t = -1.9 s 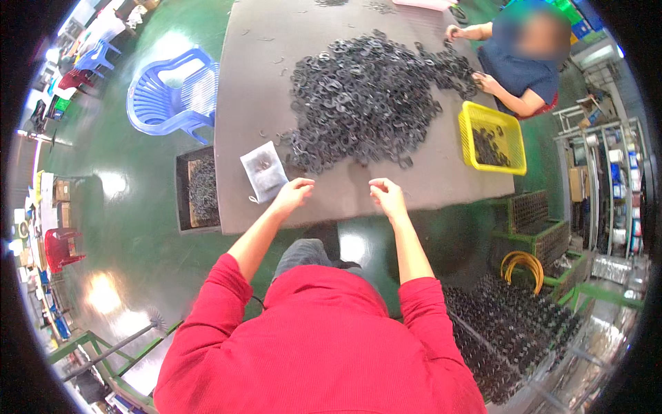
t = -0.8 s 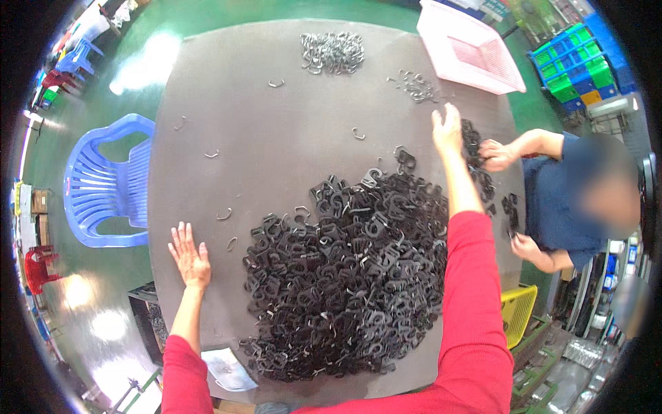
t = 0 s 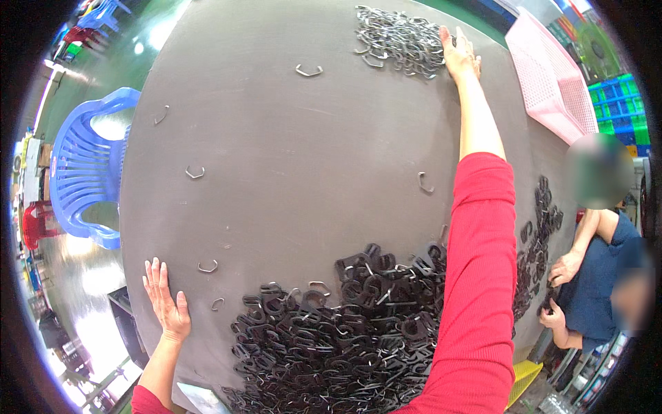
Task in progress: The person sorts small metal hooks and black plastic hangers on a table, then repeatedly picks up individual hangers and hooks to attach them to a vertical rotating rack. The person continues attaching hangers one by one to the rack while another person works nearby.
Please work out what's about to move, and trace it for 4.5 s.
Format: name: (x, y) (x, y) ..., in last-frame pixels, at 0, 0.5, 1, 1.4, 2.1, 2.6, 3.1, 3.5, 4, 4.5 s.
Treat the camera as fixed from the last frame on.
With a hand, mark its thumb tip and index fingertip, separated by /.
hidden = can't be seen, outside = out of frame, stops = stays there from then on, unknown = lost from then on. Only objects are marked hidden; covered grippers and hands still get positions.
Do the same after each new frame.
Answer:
pile of silver metal hooks: (399, 41) (310, 75) (220, 234) (220, 234) (220, 234) (220, 234) (185, 262) (202, 247) (179, 304) (184, 366)
left hand: (180, 292)/(162, 263) (184, 291)/(165, 264) (187, 290)/(168, 262) (189, 294)/(170, 265) (184, 290)/(160, 267) (188, 285)/(164, 260) (181, 278)/(155, 255) (153, 194)/(150, 166) (178, 284)/(185, 268) (170, 356)/(169, 351)
right hand: (439, 29)/(459, 27) (306, 73)/(299, 55) (348, 14)/outside (267, 35)/(276, 12) (168, 205)/(157, 184) (350, 142)/(358, 107) (173, 231)/(171, 200) (248, 205)/(304, 181) (183, 296)/(191, 275) (191, 327)/(188, 321)

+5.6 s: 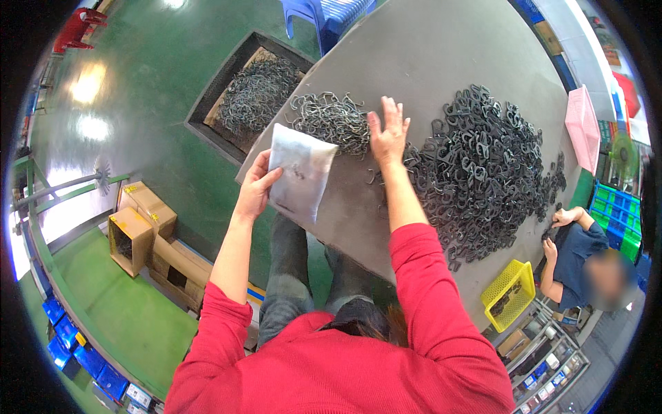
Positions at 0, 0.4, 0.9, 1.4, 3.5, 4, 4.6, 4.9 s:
pale blue padded pouch: (300, 172) (229, 197) (209, 196) (214, 198) (320, 142) stops
pile of silver metal hooks: (333, 121) (283, 105) (254, 109) hidden hidden hidden hidden hidden
left hand: (279, 170)/(279, 151) (217, 197)/(220, 177) (201, 198)/(205, 178) (206, 200)/(211, 179) (359, 146)/(360, 137) (454, 123)/(448, 113) (467, 138)/(457, 113) (485, 142)/(472, 114)
right hand: (369, 115)/(384, 97) (288, 101)/(305, 87) (284, 84)/(291, 70) (311, 116)/(317, 117) (459, 238)/(453, 234) (494, 221)/(481, 223) (495, 205)/(481, 211) (504, 197)/(490, 199)

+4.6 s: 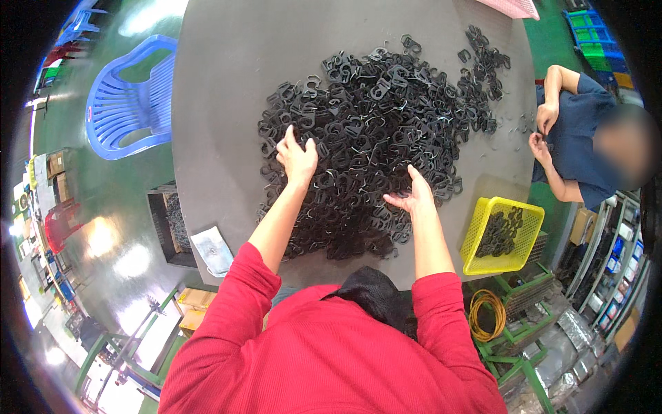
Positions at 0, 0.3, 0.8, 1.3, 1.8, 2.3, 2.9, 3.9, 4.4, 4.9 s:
large pile of black plastic hangers: (357, 150) (360, 147) (372, 112) (382, 90) (359, 143) (345, 165) (367, 116) (367, 113) (385, 119) (389, 108)
left hand: (311, 142)/(287, 128) (335, 125)/(303, 112) (363, 87)/(327, 75) (384, 39)/(356, 28) (279, 127)/(271, 115) (267, 225)/(260, 225) (296, 164)/(286, 173) (305, 184)/(298, 168) (376, 229)/(360, 212) (428, 142)/(418, 136)
right hand: (408, 164)/(405, 173) (409, 151)/(404, 157) (419, 101)/(414, 106) (436, 54)/(431, 60) (436, 125)/(435, 126) (359, 243)/(358, 249) (386, 168)/(366, 156) (437, 175)/(431, 170) (412, 228)/(401, 231) (467, 147)/(456, 146)

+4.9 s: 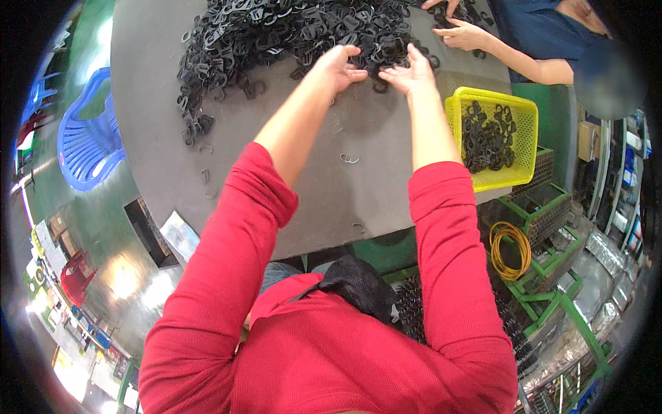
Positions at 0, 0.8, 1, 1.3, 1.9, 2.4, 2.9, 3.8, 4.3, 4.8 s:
pale blue padded pouch: (180, 236) (180, 236) (180, 236) (180, 236) (180, 236) (180, 236) (179, 240) (185, 281) (195, 242) (212, 265)
small clump of black plastic hangers: (254, 179) (259, 176) (252, 177) (253, 176) (255, 175) (222, 130) (221, 111) hidden hidden hidden
handful of loose metal hooks: hidden (308, 124) (299, 147) (275, 166) (276, 167) (244, 181) (232, 204) hidden hidden hidden
cylindrical rack of black hangers with metal pole: hidden hidden hidden hidden hidden hidden hidden hidden outside (443, 393)
left hand: (355, 51)/(348, 53) (263, 181)/(256, 168) (257, 171)/(250, 165) (245, 155)/(233, 145) (257, 181)/(247, 171) (215, 136)/(212, 128) (180, 231)/(167, 233) (195, 265)/(194, 257) (199, 201)/(198, 195) (174, 181)/(160, 177)
right hand: (406, 44)/(401, 53) (343, 163)/(357, 142) (304, 138)/(313, 113) (280, 157)/(274, 136) (316, 165)/(331, 148) (223, 169)/(218, 145) (255, 189)/(258, 167) (170, 233)/(162, 222) (369, 351)/(379, 349) outside

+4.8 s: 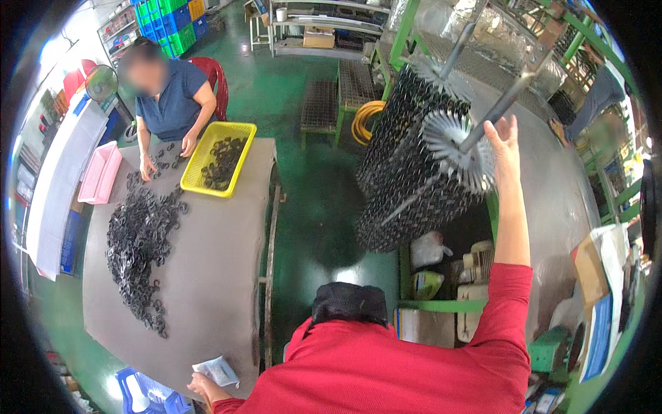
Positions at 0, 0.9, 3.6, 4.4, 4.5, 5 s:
cylindrical rack of black hangers with metal pole: (424, 186) (437, 201) outside hidden hidden hidden
left hand: (194, 375)/(189, 384) (314, 309)/(309, 299) outside unknown
right hand: (486, 122)/(507, 114) (511, 126)/(506, 127) unknown

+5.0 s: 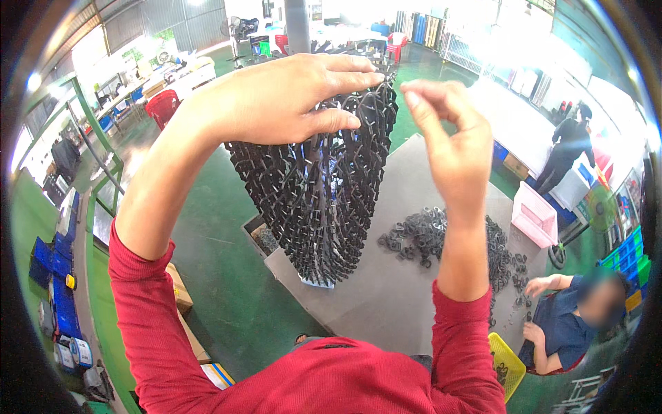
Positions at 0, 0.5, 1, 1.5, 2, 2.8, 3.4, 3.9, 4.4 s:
cylindrical rack of black hangers with metal pole: (313, 176) (329, 177) (341, 168) (334, 167) (347, 167) (342, 177) (345, 176) (355, 190) (340, 174)
chain of black hangers and hooks: hidden (385, 127) (393, 133) (396, 175) (411, 209) (423, 266) (423, 266) (423, 266) hidden
chain of black hangers and hooks: hidden hidden hidden hidden hidden hidden (394, 144) (445, 212) (420, 252)
left hand: (349, 122)/(377, 78) (360, 124)/(393, 85) (370, 121)/(402, 88) (364, 116)/(391, 83) (356, 108)/(379, 74) (364, 146)/(390, 71) (376, 110)/(399, 76) (354, 117)/(384, 71) (360, 101)/(396, 76)
right hand: (406, 99)/(407, 86) (385, 113)/(387, 111) (396, 114)/(394, 115) (418, 122)/(412, 126) (458, 146)/(448, 146) (385, 123)/(399, 110) (404, 114)/(394, 119) (473, 160)/(468, 162) (413, 130)/(427, 119)

